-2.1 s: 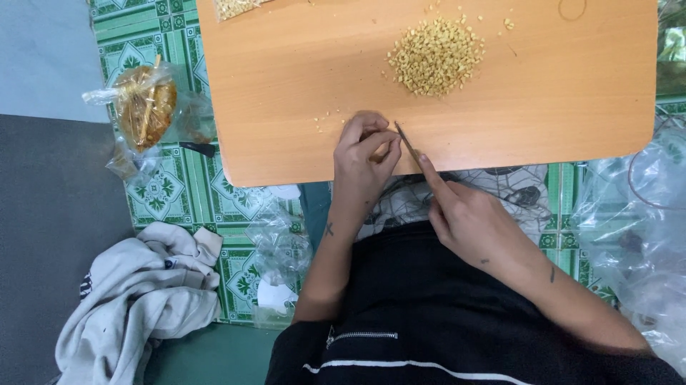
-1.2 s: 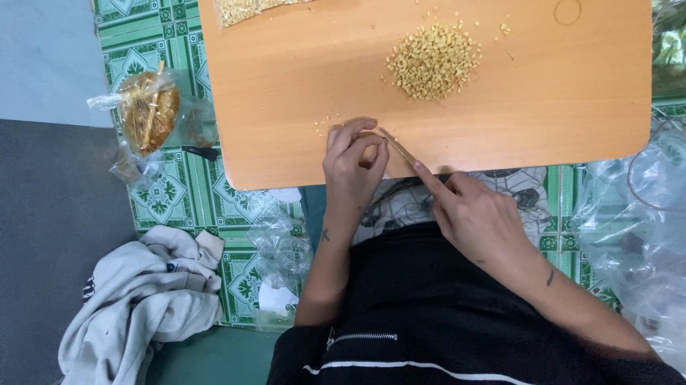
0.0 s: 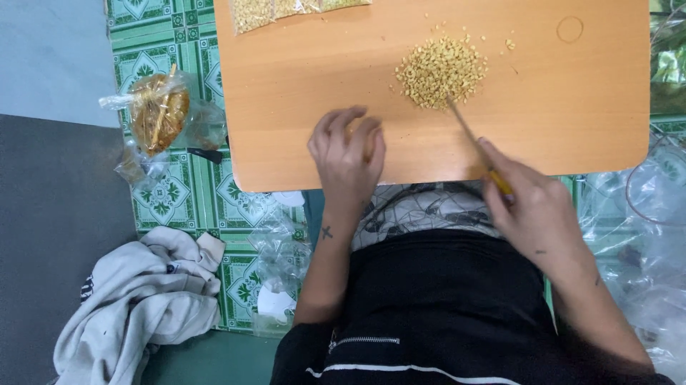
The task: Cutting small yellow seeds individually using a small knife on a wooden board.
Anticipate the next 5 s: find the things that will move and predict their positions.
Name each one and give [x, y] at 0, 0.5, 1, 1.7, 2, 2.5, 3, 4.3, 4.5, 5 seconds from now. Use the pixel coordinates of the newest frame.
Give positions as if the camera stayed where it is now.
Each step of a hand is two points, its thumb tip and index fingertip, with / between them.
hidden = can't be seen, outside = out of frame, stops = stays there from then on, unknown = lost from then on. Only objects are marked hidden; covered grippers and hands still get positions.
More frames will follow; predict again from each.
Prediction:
small knife with yellow handle: [480, 150] [493, 149] [443, 162] [442, 162] [445, 165] [444, 166] [426, 169] [418, 164] [425, 166] [422, 168]
left hand: [379, 128]/[376, 120] [423, 109]/[419, 103] [402, 136]/[402, 136] [403, 138]/[406, 135] [402, 140]/[408, 130] [399, 150]/[405, 138] [405, 148]/[406, 146] stops
right hand: [496, 183]/[488, 139] [504, 182]/[500, 134] [459, 195]/[446, 156] [458, 197]/[445, 155] [459, 200]/[446, 158] [459, 199]/[445, 159] [445, 212]/[430, 162] [434, 209]/[426, 162] [439, 210]/[433, 162] [437, 212]/[426, 167]

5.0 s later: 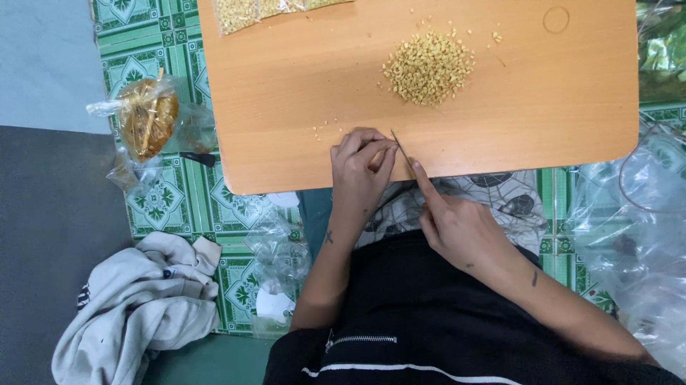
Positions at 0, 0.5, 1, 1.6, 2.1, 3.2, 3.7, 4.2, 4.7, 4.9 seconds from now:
left hand: [394, 148]/[396, 147] [394, 146]/[394, 146] [393, 145]/[393, 145] [394, 147]/[394, 146] [394, 147]/[394, 144] [392, 148]/[394, 147] [392, 148]/[393, 146] [390, 147]/[389, 148] [382, 138]/[378, 153] [391, 167]/[402, 152]

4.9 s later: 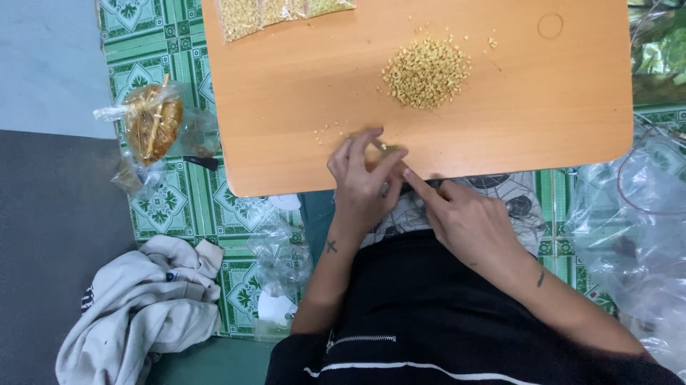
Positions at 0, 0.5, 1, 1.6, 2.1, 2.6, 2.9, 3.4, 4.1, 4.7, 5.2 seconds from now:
small knife with yellow handle: [406, 169] [435, 173] [410, 166] [470, 148] [472, 151] [452, 164] [445, 165] [449, 164] [439, 165] [422, 165] [419, 164]
left hand: [393, 168]/[404, 152] [344, 142]/[351, 134] [361, 152]/[352, 125] [380, 115]/[381, 100] [397, 95]/[394, 91] [404, 145]/[401, 142] [394, 135]/[396, 134] [386, 120]/[386, 118] [397, 144]/[395, 138] stops
right hand: [434, 202]/[409, 171] [451, 206]/[440, 168] [420, 200]/[416, 154] [485, 180]/[481, 142] [489, 181]/[482, 148] [473, 190]/[464, 157] [466, 193]/[455, 162] [468, 189]/[458, 160] [461, 195]/[445, 154] [440, 206]/[427, 158] [436, 207]/[424, 158]

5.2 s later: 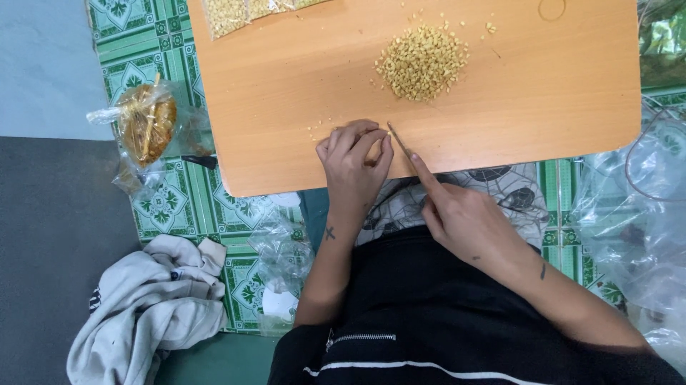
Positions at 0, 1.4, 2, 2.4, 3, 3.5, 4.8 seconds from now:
small knife with yellow handle: [413, 160] [407, 158] [408, 158] [408, 157] [404, 155] [401, 161] [466, 149]
left hand: [387, 136]/[385, 134] [385, 133]/[387, 134] [386, 131]/[387, 133] [385, 133]/[386, 134] [385, 133]/[387, 136] [373, 135]/[374, 139] [359, 111]/[357, 100]
right hand: [432, 204]/[418, 154] [424, 202]/[414, 161] [424, 206]/[415, 157] [425, 205]/[415, 157] [422, 202]/[410, 155] [426, 204]/[409, 163] [474, 170]/[468, 130]

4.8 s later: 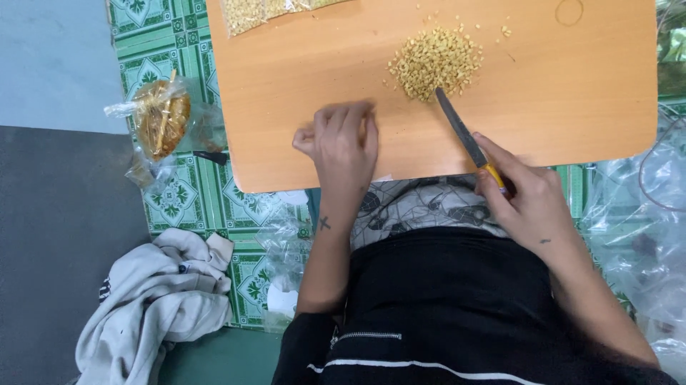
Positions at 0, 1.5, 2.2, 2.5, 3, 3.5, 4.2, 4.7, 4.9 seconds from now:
small knife with yellow handle: [476, 153] [444, 155] [426, 161] [425, 162] [421, 161] [417, 159] [418, 172] [477, 146] [502, 135]
left hand: [370, 112]/[369, 101] [407, 143]/[403, 146] [393, 141]/[394, 140] [397, 140]/[398, 141] [396, 141]/[398, 140] [393, 137]/[397, 139] [391, 147]/[401, 141] [361, 118]/[362, 109] [409, 108]/[401, 103]
right hand: [483, 174]/[479, 134] [464, 193]/[446, 153] [449, 202]/[431, 159] [446, 202]/[429, 159] [442, 204]/[425, 159] [434, 206]/[421, 161] [443, 208]/[429, 184] [498, 181]/[484, 140] [512, 167]/[505, 125]

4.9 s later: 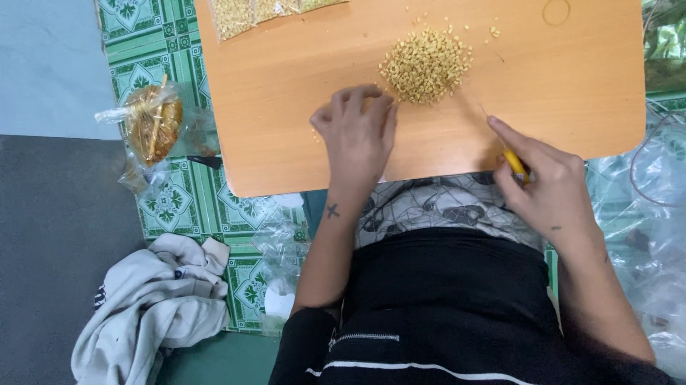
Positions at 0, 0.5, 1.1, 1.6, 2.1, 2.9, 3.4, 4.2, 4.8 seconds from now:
small knife with yellow handle: [495, 130] [472, 147] [424, 160] [422, 158] [420, 158] [418, 160] [417, 159] [413, 158] [426, 169]
left hand: [401, 107]/[393, 101] [400, 124]/[394, 126] [398, 139]/[395, 135] [393, 139]/[395, 137] [396, 136]/[396, 136] [394, 135]/[395, 133] [394, 135]/[395, 134] [393, 135]/[393, 134] [377, 133]/[387, 125]
right hand: [506, 163]/[497, 120] [490, 183]/[476, 137] [447, 196]/[428, 158] [447, 198]/[427, 159] [440, 198]/[423, 159] [438, 201]/[425, 161] [437, 202]/[420, 161] [434, 202]/[419, 164] [451, 202]/[435, 179]

